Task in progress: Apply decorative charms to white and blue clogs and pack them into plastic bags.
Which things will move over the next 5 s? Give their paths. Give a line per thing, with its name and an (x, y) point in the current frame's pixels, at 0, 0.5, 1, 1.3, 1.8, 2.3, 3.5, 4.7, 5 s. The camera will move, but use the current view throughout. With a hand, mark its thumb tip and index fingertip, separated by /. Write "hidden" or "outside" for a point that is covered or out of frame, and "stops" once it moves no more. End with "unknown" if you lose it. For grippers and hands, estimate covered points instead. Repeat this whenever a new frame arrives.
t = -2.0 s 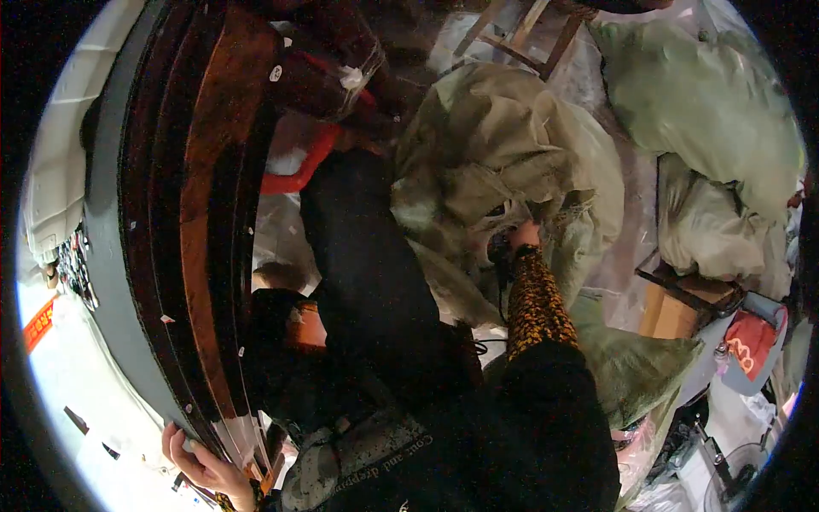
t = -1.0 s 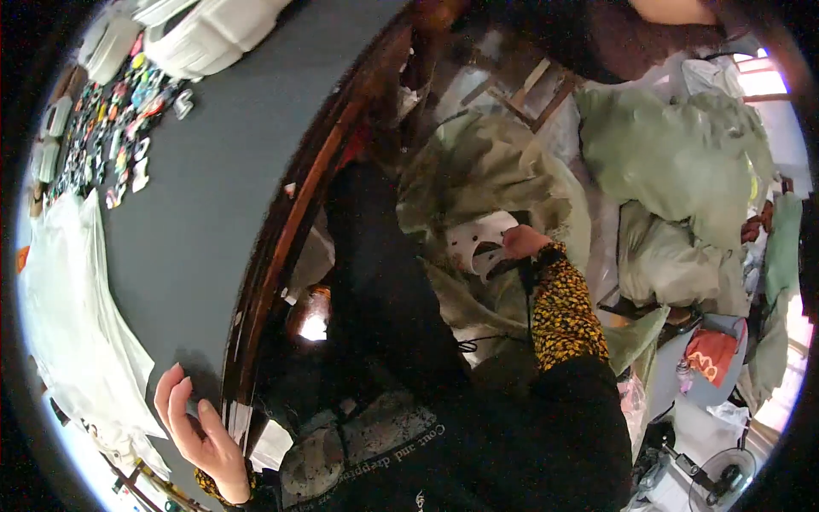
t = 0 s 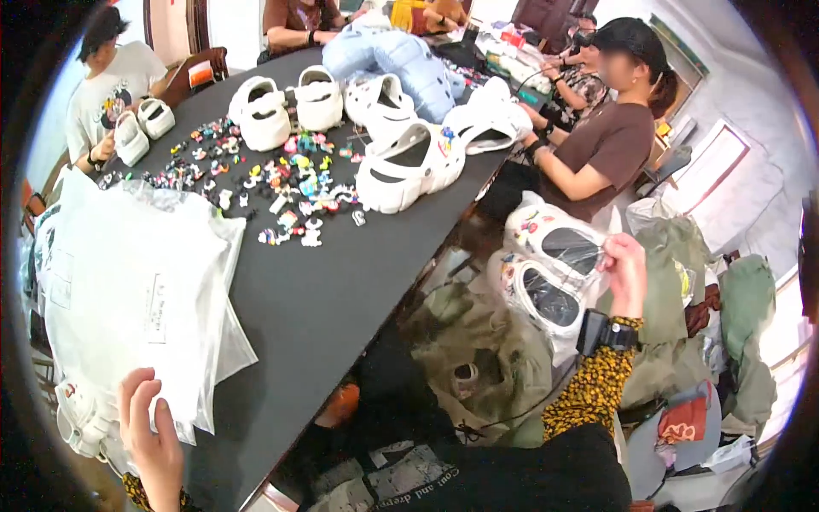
clear plastic slipper bag: (553, 271) (468, 179) (161, 293) (184, 312) (203, 303) (152, 326) (175, 320) (146, 354) (141, 354)
white clog with strawberry charm: (558, 238) (463, 104) (135, 242) (167, 261) (179, 264) stops
white clog with blue shark charm: (540, 294) (459, 233) (177, 320) (201, 330) (202, 331) (177, 347) stops
left hand: (155, 403)/(151, 385) (152, 387)/(151, 369) (101, 356)/(111, 328) (126, 354)/(122, 338) (128, 361)/(114, 333) (167, 398)/(148, 375) (276, 391)/(265, 396) (254, 406)/(249, 410) (248, 402)/(242, 401)
right hand: (607, 242)/(608, 240) (661, 92)/(648, 92) (206, 154)/(208, 155) (224, 192)/(220, 191) (290, 251)/(291, 255) (274, 295)/(282, 310) (267, 326)/(273, 336) (298, 241)/(298, 262) (260, 359)/(229, 341)

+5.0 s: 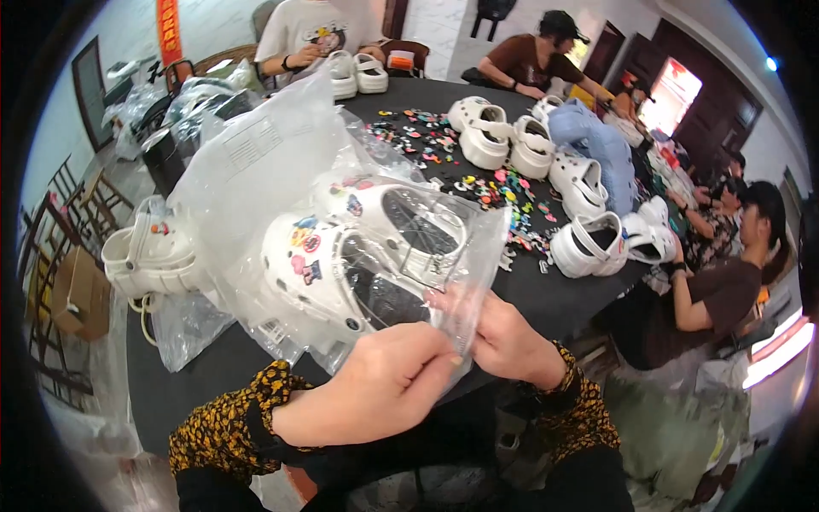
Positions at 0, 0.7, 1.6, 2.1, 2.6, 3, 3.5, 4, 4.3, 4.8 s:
clear plastic slipper bag: (390, 262) (362, 274) (484, 233) (475, 238) (437, 237) (382, 263) (463, 294) (467, 292) (496, 297) (441, 289)
white clog with strawberry charm: (390, 218) (388, 214) (478, 176) (488, 190) (469, 201) (426, 225) (457, 246) (468, 254) stops
white clog with blue shark charm: (343, 275) (342, 282) (445, 279) (460, 301) (440, 309) (370, 308) (401, 318) (407, 322) (437, 326) (415, 323)
left hand: (451, 361)/(443, 359) (475, 393)/(465, 386) (350, 204)/(346, 201) (336, 171)/(346, 188) (288, 138)/(294, 157) (271, 148)/(269, 145) (448, 364)/(469, 310) (437, 354)/(446, 302) (472, 385)/(495, 332) (470, 382)/(495, 351)
right hand: (452, 332)/(433, 303) (394, 267)/(403, 217) (516, 264)/(515, 238) (535, 285)/(532, 259) (513, 290)/(509, 260) (423, 286)/(421, 255) (432, 329)/(428, 286) (474, 357)/(471, 324) (539, 281)/(532, 280) (493, 264)/(489, 276)

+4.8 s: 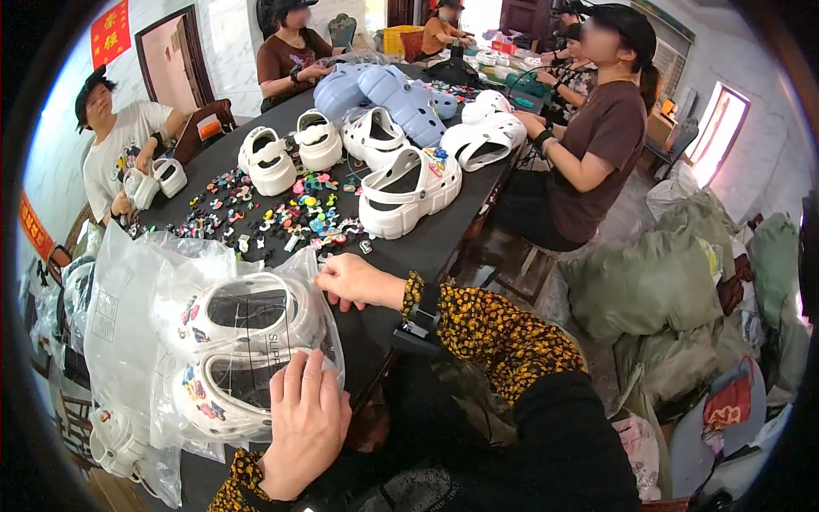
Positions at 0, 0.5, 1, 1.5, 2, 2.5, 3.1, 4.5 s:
clear plastic slipper bag: (250, 348) (247, 350) (243, 349) (241, 349) (234, 348) (233, 352) (255, 332) (169, 353)
white clog with strawberry charm: (241, 314) (241, 314) (241, 314) (241, 314) (232, 314) (233, 313) (222, 298) (281, 248)
white clog with blue shark charm: (247, 388) (243, 391) (241, 390) (241, 390) (229, 389) (233, 390) (252, 386) (302, 335)
left hand: (338, 403)/(328, 369) (328, 403)/(324, 389) (322, 410)/(318, 399) (284, 400)/(287, 396) (285, 410)/(282, 396) (304, 407)/(297, 392) (169, 372)/(144, 353) (71, 331)/(74, 325)
right hand: (314, 280)/(325, 289) (311, 271)/(320, 284) (314, 248)/(324, 263) (325, 382)/(335, 386) (274, 374)/(242, 335) (267, 351)/(258, 327) (286, 335)/(266, 326) (343, 290)/(329, 269)

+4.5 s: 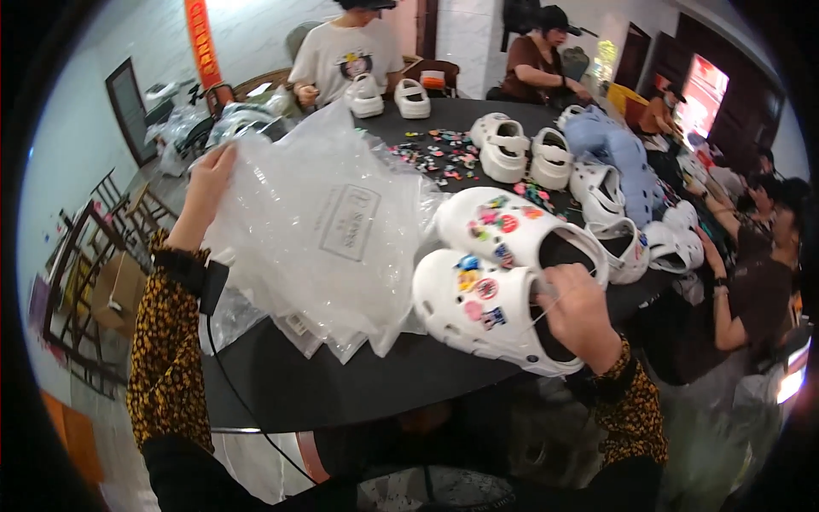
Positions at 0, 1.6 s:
clear plastic slipper bag: (320, 237) (344, 238)
white clog with blue shark charm: (493, 311) (466, 295)
left hand: (230, 150)/(234, 148) (322, 223)/(326, 195)
right hand: (542, 298)/(545, 276) (509, 284)/(514, 266)

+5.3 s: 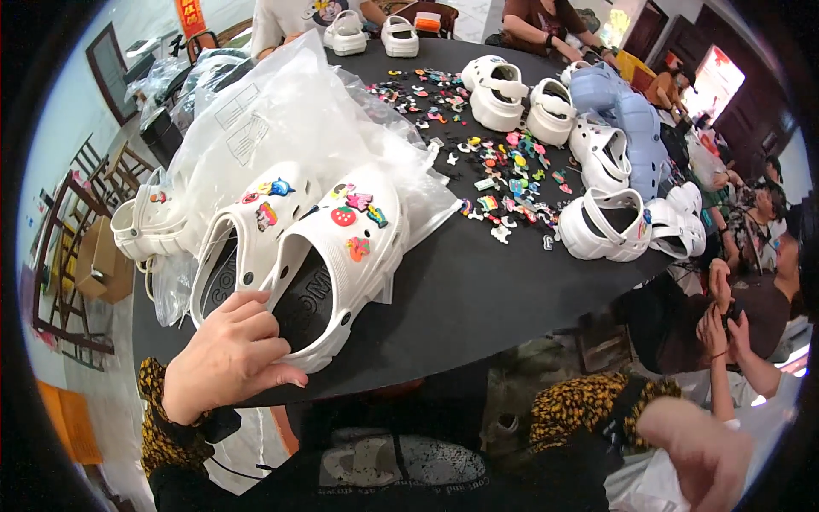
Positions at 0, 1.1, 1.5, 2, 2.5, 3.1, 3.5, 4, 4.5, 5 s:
white clog with strawberry charm: (335, 262) (341, 258) (342, 255) (339, 258) (342, 253) (345, 252) (348, 249) (344, 243) stops
small white and orange charm: hidden hidden hidden (477, 202) (523, 178) (438, 168) (429, 176) (371, 229) stops
left hand: (300, 384)/(280, 357) (350, 319)/(329, 289) (355, 316)/(332, 289) (349, 317)/(335, 291) (348, 315)/(327, 292) (354, 321)/(332, 297) (353, 319)/(334, 295) (355, 316)/(332, 294) (352, 313)/(332, 295) (351, 306)/(338, 283)

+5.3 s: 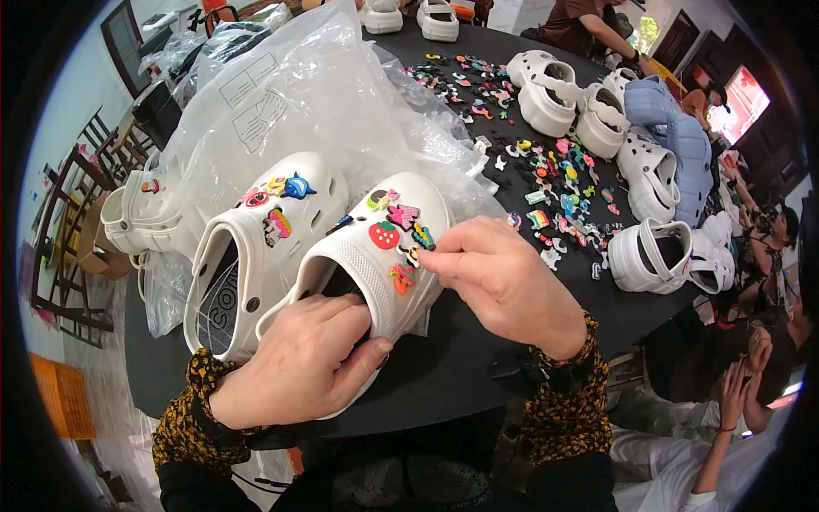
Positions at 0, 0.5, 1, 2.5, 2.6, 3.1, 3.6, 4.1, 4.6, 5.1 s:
white clog with strawberry charm: (376, 264) (374, 265) (372, 265) (363, 291) stops
white clog with blue shark charm: (262, 247) (262, 247) (262, 247) (266, 250) (264, 245) (280, 198) (282, 207) (270, 192) (278, 197) (281, 195)
left hand: (380, 348)/(357, 342) (382, 351)/(362, 345) (384, 353)/(371, 346) (245, 209)/(270, 214) (239, 207)/(263, 209) (280, 248)/(292, 221) (300, 273)/(307, 245) (244, 249)/(256, 220) stops
right hand: (449, 277)/(433, 263) (453, 294)/(423, 274) (435, 302)/(419, 275) (554, 177)/(549, 171) (552, 178)/(546, 172) (552, 183)/(548, 178) (549, 200)/(551, 189) (549, 192)/(545, 183) (556, 181)/(546, 170) (556, 182)/(546, 167)

